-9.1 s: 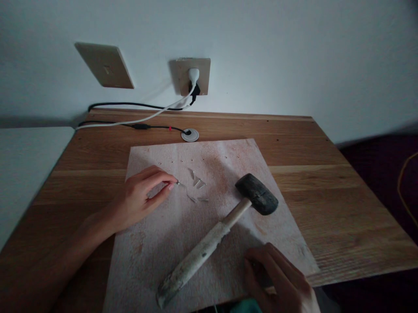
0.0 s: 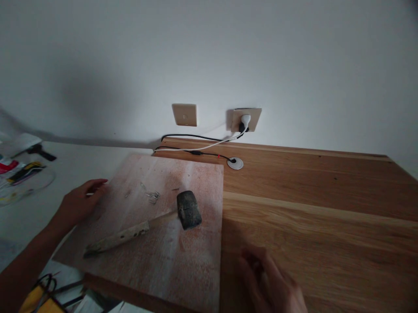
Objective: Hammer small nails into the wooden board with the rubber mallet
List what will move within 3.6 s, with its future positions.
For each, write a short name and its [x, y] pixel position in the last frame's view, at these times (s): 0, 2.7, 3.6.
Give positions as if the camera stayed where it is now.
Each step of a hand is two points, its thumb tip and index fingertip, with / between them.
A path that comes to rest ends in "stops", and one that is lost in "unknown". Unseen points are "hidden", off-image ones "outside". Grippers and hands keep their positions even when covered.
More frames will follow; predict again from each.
black rubber mallet with wooden handle: [157, 223] [275, 261] [274, 264]
pale wooden board: [160, 213] [247, 246] [247, 246]
left hand: [106, 185]/[104, 185] [227, 275]/[235, 276] [244, 277]/[246, 286]

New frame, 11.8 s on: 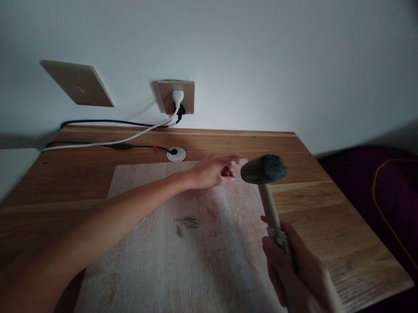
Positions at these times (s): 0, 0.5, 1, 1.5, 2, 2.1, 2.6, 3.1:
black rubber mallet with wooden handle: [270, 211] [269, 217] [268, 222] stops
small metal nail: [212, 213] [212, 213] [214, 196] [216, 180] [216, 171] [216, 171] [216, 174] [218, 175]
left hand: [231, 179]/[241, 169] [230, 180]/[240, 166] [212, 221]/[222, 226] [220, 186]/[226, 192] [220, 177]/[220, 179] [220, 176]/[220, 178] [221, 178]/[221, 180] [217, 178]/[226, 170]

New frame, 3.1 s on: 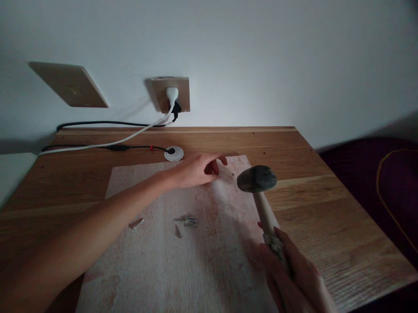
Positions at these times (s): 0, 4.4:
left hand: [216, 177]/[225, 168] [206, 181]/[212, 167]

